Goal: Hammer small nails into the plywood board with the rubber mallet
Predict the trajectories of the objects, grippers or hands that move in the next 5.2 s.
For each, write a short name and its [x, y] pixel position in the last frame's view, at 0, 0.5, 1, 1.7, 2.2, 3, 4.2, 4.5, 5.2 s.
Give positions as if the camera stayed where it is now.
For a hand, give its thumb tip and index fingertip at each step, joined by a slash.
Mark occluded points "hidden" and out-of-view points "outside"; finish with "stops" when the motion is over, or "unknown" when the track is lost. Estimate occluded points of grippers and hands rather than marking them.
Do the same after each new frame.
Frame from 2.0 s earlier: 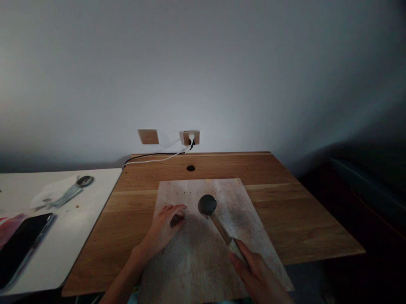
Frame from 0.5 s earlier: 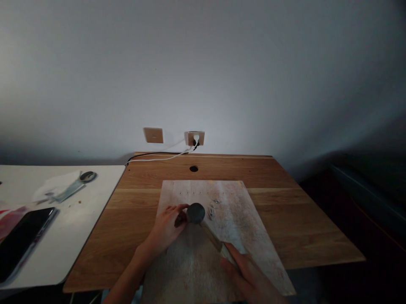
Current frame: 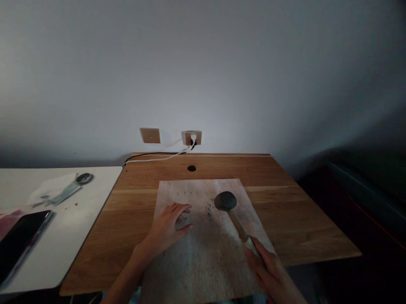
rubber mallet with wooden handle: [236, 223] [238, 223] [240, 223] [239, 224] [239, 224] [239, 225] [217, 233] [215, 235] [219, 235]
left hand: [187, 224]/[191, 209] [213, 221]/[215, 230] [187, 209]/[193, 211] [190, 220]/[194, 221] [191, 221]/[196, 221] [190, 220]/[196, 210] stops

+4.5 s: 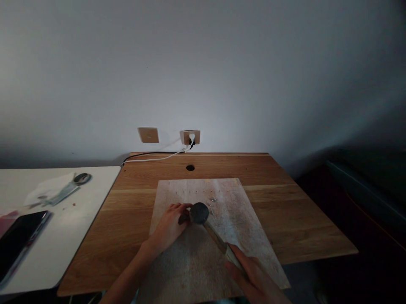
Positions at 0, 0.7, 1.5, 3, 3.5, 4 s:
rubber mallet with wooden handle: [213, 234] [218, 234] [243, 223] [244, 223] [236, 224] [224, 231]
left hand: [183, 221]/[193, 210] [186, 220]/[194, 209] [206, 216]/[211, 215] [196, 218]/[200, 219] [198, 218]/[204, 215] [194, 217]/[202, 216]
right hand: [229, 260]/[224, 245] [232, 262]/[228, 246] [253, 242]/[245, 235] [252, 243]/[243, 235] [247, 248]/[244, 238] [240, 258]/[235, 244]

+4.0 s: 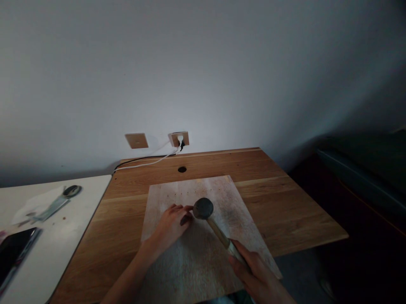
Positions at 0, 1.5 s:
left hand: [187, 219]/[194, 217] [186, 219]/[195, 203]

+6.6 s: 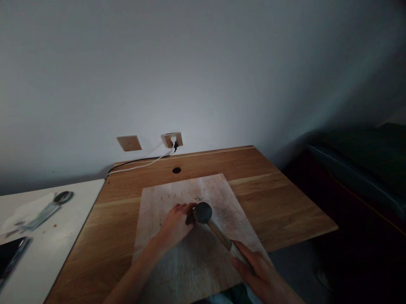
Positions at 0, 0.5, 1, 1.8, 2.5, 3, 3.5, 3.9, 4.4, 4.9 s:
rubber mallet with wooden handle: [218, 233] [221, 232] [227, 225] [239, 224] [239, 226] [236, 228] [229, 233] stops
left hand: [188, 221]/[199, 210] [190, 219]/[199, 209] [193, 218]/[198, 209] [194, 206]/[200, 207] [205, 218]/[212, 215] [203, 218]/[210, 213] [201, 218]/[210, 215] [200, 218]/[211, 210] [200, 219]/[211, 211] [200, 218]/[210, 207]
right hand: [234, 260]/[230, 243] [238, 260]/[234, 244] [239, 249]/[235, 239] [251, 250]/[243, 244] [251, 253]/[244, 245] [248, 255]/[244, 244] [246, 261]/[241, 246] [245, 259]/[240, 245] stops

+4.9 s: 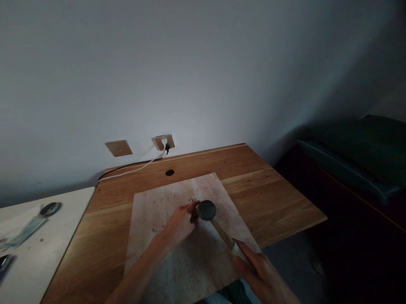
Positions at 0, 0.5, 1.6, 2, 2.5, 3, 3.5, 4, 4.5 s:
rubber mallet with wooden handle: [221, 231] [233, 224] [236, 226] [237, 227] [239, 227] [237, 228] [236, 228] [231, 229] [226, 232]
small metal nail: hidden hidden hidden hidden [206, 205] [206, 213] [208, 213] [206, 212] hidden
left hand: [193, 220]/[203, 208] [184, 203]/[192, 201] [185, 201]/[189, 195] [187, 203]/[192, 202] [202, 207]/[206, 208] [201, 216]/[207, 218] [202, 215]/[210, 215] [200, 216]/[208, 212] [199, 217]/[210, 207]
right hand: [235, 257]/[232, 242] [244, 251]/[239, 242] [249, 255]/[243, 245] [250, 255]/[243, 244] [250, 254]/[242, 247] [249, 255]/[242, 247] [248, 256]/[241, 246] [244, 257]/[240, 243] [241, 259]/[237, 244]

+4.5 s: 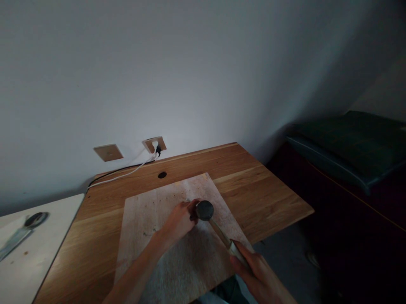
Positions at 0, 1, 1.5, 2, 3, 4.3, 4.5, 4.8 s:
rubber mallet with wooden handle: [219, 231] [232, 224] [233, 225] [233, 226] [234, 228] [235, 229] [229, 229] [240, 224]
small metal nail: hidden hidden hidden [199, 201] [210, 209] [208, 211] stops
left hand: [192, 218]/[203, 207] [181, 201]/[188, 201] [186, 207]/[191, 205] [192, 207]/[196, 208] [204, 213]/[209, 214] [204, 213]/[211, 203] [202, 215]/[211, 201] [205, 214]/[208, 197]
right hand: [233, 257]/[230, 243] [242, 254]/[237, 243] [242, 255]/[237, 247] [243, 254]/[236, 249] [243, 255]/[238, 248] [244, 260]/[239, 246] [241, 257]/[236, 245] [247, 250]/[239, 249]

